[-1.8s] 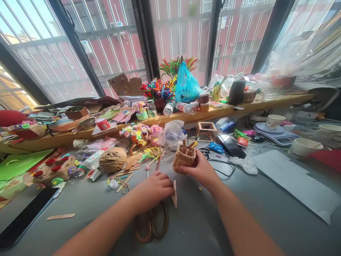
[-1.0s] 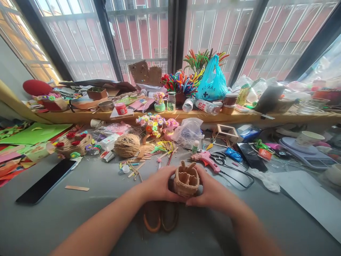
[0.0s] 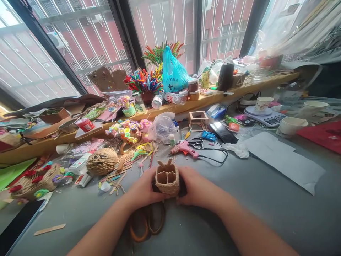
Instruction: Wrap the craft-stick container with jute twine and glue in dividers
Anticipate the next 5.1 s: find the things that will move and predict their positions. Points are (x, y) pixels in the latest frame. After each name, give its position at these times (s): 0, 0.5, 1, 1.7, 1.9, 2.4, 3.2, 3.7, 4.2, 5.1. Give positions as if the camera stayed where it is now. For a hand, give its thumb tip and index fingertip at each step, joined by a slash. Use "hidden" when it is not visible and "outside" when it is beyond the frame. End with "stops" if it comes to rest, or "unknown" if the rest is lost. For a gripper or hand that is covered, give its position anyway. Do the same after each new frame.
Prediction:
twine-wrapped craft-stick container: (167, 179) (168, 180) (168, 180) (168, 180) (168, 180) (168, 179) (167, 180) (153, 157) (156, 158) (151, 153)
wooden craft stick: hidden hidden hidden hidden (179, 197) (179, 197) (179, 197) (176, 196) (178, 190) (178, 190)
left hand: (172, 198)/(171, 173) (164, 209)/(165, 169) (165, 204)/(169, 178) (166, 203)/(166, 175) (164, 197)/(164, 173) (165, 201)/(165, 177) (159, 193)/(159, 165) (156, 165)/(151, 151) (151, 164)/(142, 148) (156, 157)/(146, 141)
right hand: (179, 205)/(166, 171) (181, 204)/(166, 171) (180, 203)/(166, 172) (182, 202)/(168, 171) (177, 197)/(167, 172) (179, 195)/(165, 174) (177, 191)/(170, 163) (171, 206)/(162, 196) (171, 202)/(167, 198) (172, 191)/(169, 193)

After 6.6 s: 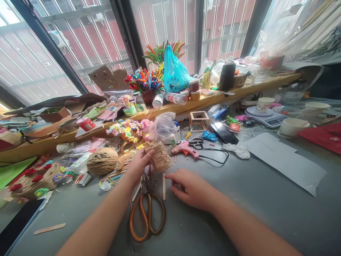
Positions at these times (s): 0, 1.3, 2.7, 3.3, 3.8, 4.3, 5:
twine-wrapped craft-stick container: (158, 156) (161, 164) (151, 155) (154, 157) stops
pink hot glue gun: (185, 149) (185, 149) (193, 143) (182, 155) (178, 157) (174, 160) (175, 161)
left hand: (157, 150)/(157, 148) (153, 153)/(158, 155) (139, 149)/(148, 146) (146, 150)/(152, 150) stops
right hand: (173, 189)/(164, 181) (175, 186)/(164, 169) (195, 154)/(194, 140) (178, 163)/(176, 158) unknown

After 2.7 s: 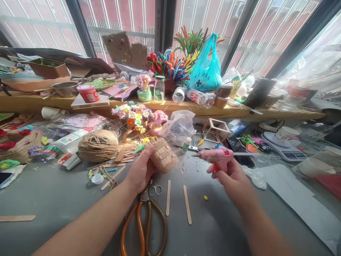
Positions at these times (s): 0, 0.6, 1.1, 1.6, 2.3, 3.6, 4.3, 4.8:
pink hot glue gun: (217, 156) (208, 169) (205, 172) (202, 175) stops
left hand: (153, 145)/(161, 143) (161, 149)/(164, 149) stops
right hand: (216, 170)/(215, 151) (199, 176)/(193, 168) unknown

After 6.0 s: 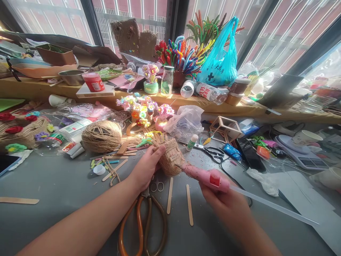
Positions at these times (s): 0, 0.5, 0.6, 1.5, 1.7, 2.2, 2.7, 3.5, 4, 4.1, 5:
twine-wrapped craft-stick container: (170, 157) (171, 157) (171, 158) (165, 149) (164, 148) (173, 158) (177, 173) (188, 179) (186, 172) stops
pink hot glue gun: (208, 178) (208, 179) (207, 179) (218, 165) (214, 165) (215, 170) (218, 171) stops
left hand: (165, 144)/(168, 146) (166, 145)/(168, 147) (166, 146)/(168, 146) (152, 137)/(162, 135) (151, 137)/(161, 136) (162, 145)/(171, 145) (172, 155)/(180, 157) (176, 187)/(189, 157) (180, 179)/(186, 155) (182, 180)/(186, 154) (184, 183)/(187, 153)
right hand: (202, 183)/(187, 169) (201, 184)/(186, 170) (200, 185)/(186, 170) (214, 170)/(215, 175) (211, 170)/(213, 179) (219, 165)/(223, 166) (179, 191)/(187, 158) (195, 207)/(200, 165) (190, 189)/(194, 159) (192, 185)/(194, 159) (194, 182)/(195, 158)

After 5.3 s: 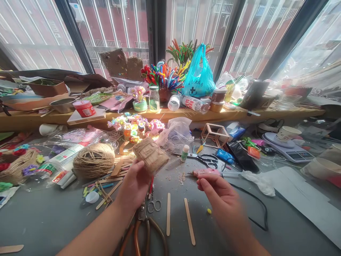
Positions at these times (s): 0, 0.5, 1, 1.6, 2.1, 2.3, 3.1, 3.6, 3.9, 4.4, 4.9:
twine-wrapped craft-stick container: (151, 156) (143, 156) (145, 158) (148, 159) (149, 158) (150, 159) (152, 161) (161, 170) stops
left hand: (145, 159)/(148, 147) (137, 157)/(142, 149) (139, 159)/(145, 151) (142, 160)/(148, 152) (143, 160)/(149, 151) (144, 160)/(150, 151) (147, 161)/(151, 153) (157, 168)/(162, 160) stops
right hand: (201, 180)/(196, 177) (187, 190)/(181, 189) (186, 181)/(186, 187) (220, 185)/(220, 183) (181, 178)/(182, 177) (180, 176)/(179, 176) (186, 171)/(185, 175) (163, 162)/(164, 169) (163, 163)/(162, 169) (164, 169)/(163, 173) (168, 164)/(160, 168)

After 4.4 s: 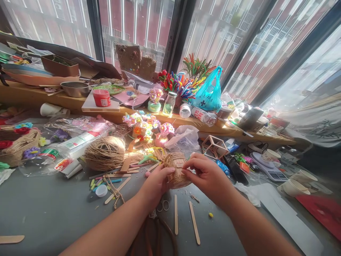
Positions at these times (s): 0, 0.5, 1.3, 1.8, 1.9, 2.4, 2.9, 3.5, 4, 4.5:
twine-wrapped craft-stick container: (177, 170) (178, 170) (177, 170) (180, 175) stops
left hand: (177, 168)/(180, 161) (176, 168)/(179, 160) (175, 170)/(178, 162) (183, 182)/(183, 164) (184, 183)/(183, 164) (183, 178)/(186, 163) (185, 185)/(185, 165) stops
right hand: (185, 170)/(183, 174) (189, 166)/(180, 168) (196, 168)/(191, 157) (182, 191)/(191, 168) (182, 192)/(191, 168) (183, 192)/(194, 168) (182, 194)/(194, 169) (183, 193)/(193, 169) (181, 195)/(193, 170) (180, 194)/(192, 171)

